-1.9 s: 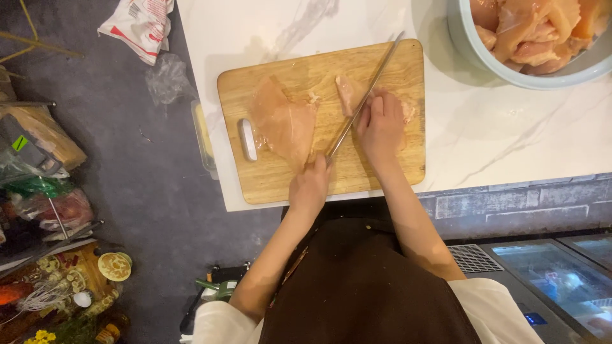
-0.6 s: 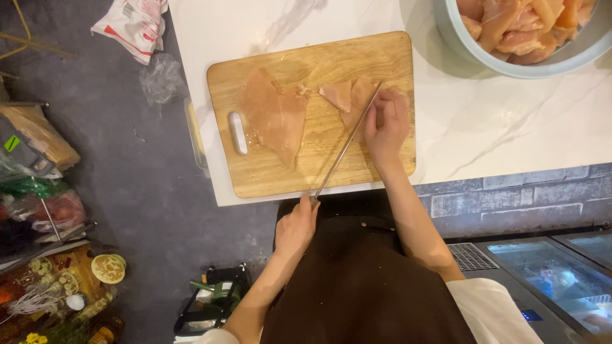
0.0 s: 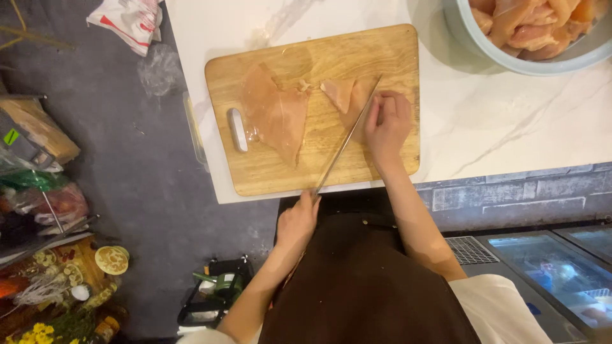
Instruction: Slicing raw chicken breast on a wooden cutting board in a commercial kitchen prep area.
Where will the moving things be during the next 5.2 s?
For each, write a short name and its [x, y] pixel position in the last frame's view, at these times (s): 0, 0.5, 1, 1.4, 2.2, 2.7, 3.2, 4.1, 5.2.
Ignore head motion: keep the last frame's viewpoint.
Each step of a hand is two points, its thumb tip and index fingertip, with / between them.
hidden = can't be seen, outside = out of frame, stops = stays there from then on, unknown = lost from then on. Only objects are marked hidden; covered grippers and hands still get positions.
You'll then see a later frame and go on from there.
long slicing knife: [341, 149] [320, 181] [312, 164] [320, 155] [335, 152] [355, 158] [360, 154] [322, 197] [329, 172]
smaller raw chicken breast piece: [381, 111] [376, 113] [371, 117] [373, 118] [379, 129] stops
bunch of raw chicken slices: [339, 95] [339, 95] [326, 82] [329, 87] stops
left hand: [319, 200]/[308, 190] [296, 235]/[286, 233] [298, 217]/[290, 214] [300, 219]/[293, 211] [307, 207]/[299, 196] [324, 208]/[315, 198] [334, 206]/[323, 194] [293, 244]/[285, 233] [300, 216]/[292, 210]
right hand: [376, 100]/[378, 104] [378, 97]/[383, 100] [373, 105]/[385, 91] [372, 134]/[403, 92] [385, 131]/[395, 119] [386, 121]/[392, 116] [386, 122]/[392, 119] [393, 121]/[401, 115] [395, 119]/[403, 113]

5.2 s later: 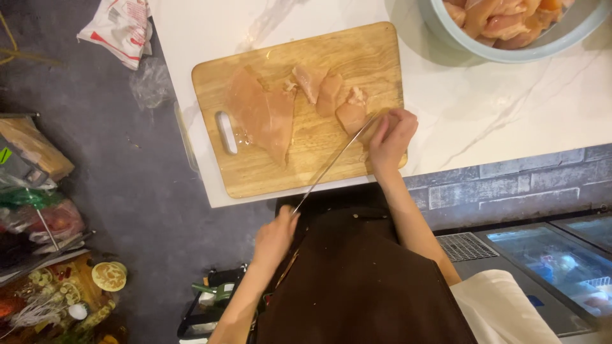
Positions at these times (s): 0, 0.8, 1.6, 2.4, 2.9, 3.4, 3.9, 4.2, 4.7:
long slicing knife: [324, 172] [280, 134] [298, 131] [403, 39] [257, 103] [255, 117] [233, 125] [233, 122] [250, 105]
smaller raw chicken breast piece: [371, 124] [319, 93] [339, 96] hidden hidden hidden hidden hidden hidden
large triangular raw chicken fillet: [262, 113] [262, 113] [262, 113] [262, 113] [262, 113] [262, 113] [264, 104] [262, 108] [316, 69]
bunch of raw chicken slices: [318, 88] [312, 84] [331, 93] hidden hidden hidden hidden hidden hidden
left hand: [298, 217]/[289, 211] [276, 186]/[271, 187] [287, 180]/[282, 179] [364, 119]/[356, 109] [263, 172]/[266, 178] [262, 184]/[268, 187] [254, 191]/[254, 186] [254, 190]/[257, 191] [264, 182]/[267, 181]
right hand: [385, 117]/[393, 110] [307, 110]/[316, 70] [332, 87]/[337, 76] unknown

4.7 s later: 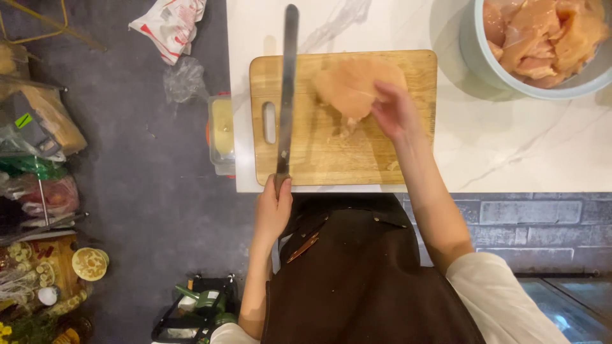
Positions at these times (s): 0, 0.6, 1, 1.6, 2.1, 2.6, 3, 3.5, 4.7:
long slicing knife: [287, 109] [336, 127] [326, 149] [353, 120] [314, 168] [326, 145] [337, 138] [326, 143] [291, 178]
large triangular raw chicken fillet: [358, 86] [385, 103] [395, 101] [395, 94] [394, 95] [390, 101] stops
left hand: [288, 181]/[288, 181] [312, 173]/[303, 170] [300, 189]/[291, 180] [324, 164]/[314, 154] [285, 212]/[276, 205] [298, 187]/[292, 179] [312, 179]/[303, 175] [300, 184]/[292, 179] [266, 219]/[258, 212]
right hand: [379, 83]/[377, 80] [387, 106]/[394, 102] [370, 99]/[372, 96] [373, 101]/[375, 98] [371, 100]/[376, 94] [371, 101]/[375, 98] [370, 100]/[374, 98] [373, 100]/[376, 99] [379, 110]/[390, 97]

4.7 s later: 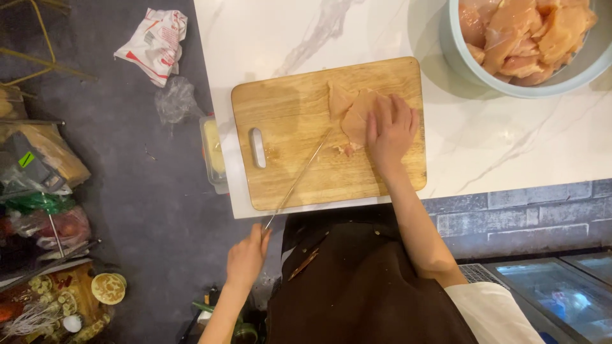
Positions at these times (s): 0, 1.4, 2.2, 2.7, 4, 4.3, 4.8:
long slicing knife: [292, 189] [354, 135] [319, 186] [307, 202] [336, 161] [352, 133] [330, 164]
large triangular raw chicken fillet: [375, 117] [381, 113] [381, 113] [380, 116] [384, 116] [389, 119] [405, 114]
left hand: [270, 233]/[262, 226] [329, 184]/[320, 174] [291, 236]/[282, 231] [285, 245]/[277, 241] [311, 207]/[302, 203] [326, 178]/[316, 175] [305, 215]/[296, 209]
right hand: [371, 115]/[381, 101] [373, 117]/[377, 117] [373, 115]/[378, 114] [373, 114]/[377, 110] [372, 122]/[394, 110] [377, 124]/[397, 118] [412, 116]/[410, 105]

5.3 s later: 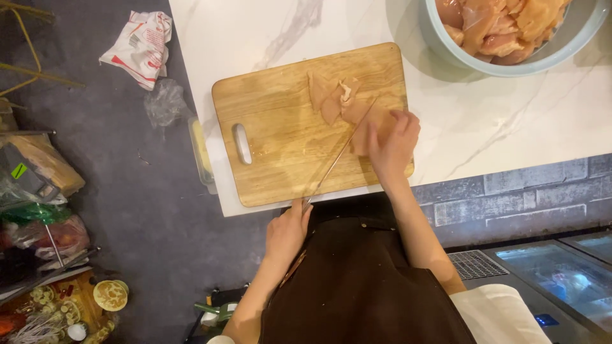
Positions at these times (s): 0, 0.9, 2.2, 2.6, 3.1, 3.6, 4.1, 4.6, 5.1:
long slicing knife: [333, 166] [317, 174] [322, 156] [315, 157] [315, 165] [327, 150] [306, 179] [305, 184] [312, 178]
large triangular raw chicken fillet: [374, 127] [370, 131] [373, 128] [359, 129] [357, 130] [356, 126] [357, 130] [361, 128] [368, 132]
left hand: [310, 209]/[300, 200] [294, 218]/[286, 206] [302, 206]/[293, 201] [297, 206]/[286, 203] [284, 204]/[275, 198] [291, 193]/[283, 181] [279, 216]/[272, 205] [270, 233]/[262, 229] [280, 223]/[272, 219]
right hand: [371, 123]/[392, 112] [373, 119]/[376, 120] [365, 129]/[398, 112] [371, 124]/[378, 104] [349, 136]/[357, 127] [350, 133]/[358, 129] [354, 134]/[362, 130] [359, 131]/[367, 129] [370, 135]/[387, 123]

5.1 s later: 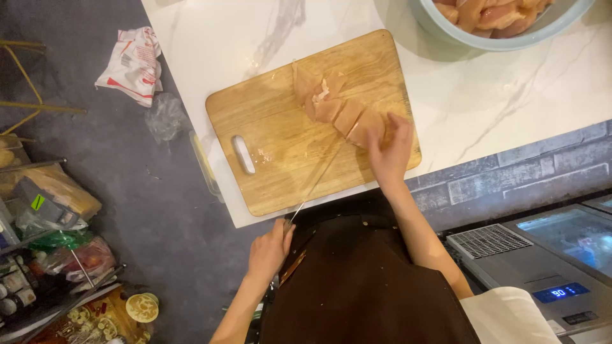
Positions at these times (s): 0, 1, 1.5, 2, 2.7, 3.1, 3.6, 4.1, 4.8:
long slicing knife: [318, 180] [324, 166] [309, 194] [338, 178] [325, 176] [340, 169] [342, 171] [361, 153] [331, 186]
large triangular raw chicken fillet: [368, 128] [365, 126] [371, 123] [370, 127] [378, 126] [375, 129] [378, 128] [380, 128] [383, 125]
left hand: [292, 229]/[283, 225] [300, 217]/[291, 209] [291, 235]/[283, 234] [320, 222]/[311, 219] [307, 222]/[298, 218] [313, 212]/[304, 204] [312, 215]/[302, 208] [330, 199]/[322, 190] [304, 229]/[296, 225]
right hand: [371, 131]/[387, 116] [348, 138]/[363, 131] [358, 131]/[371, 129] [369, 142]/[381, 131] [372, 143]/[393, 109] [373, 145]/[391, 124] [373, 145]/[389, 134] [373, 143]/[390, 141] [375, 140]/[391, 138]

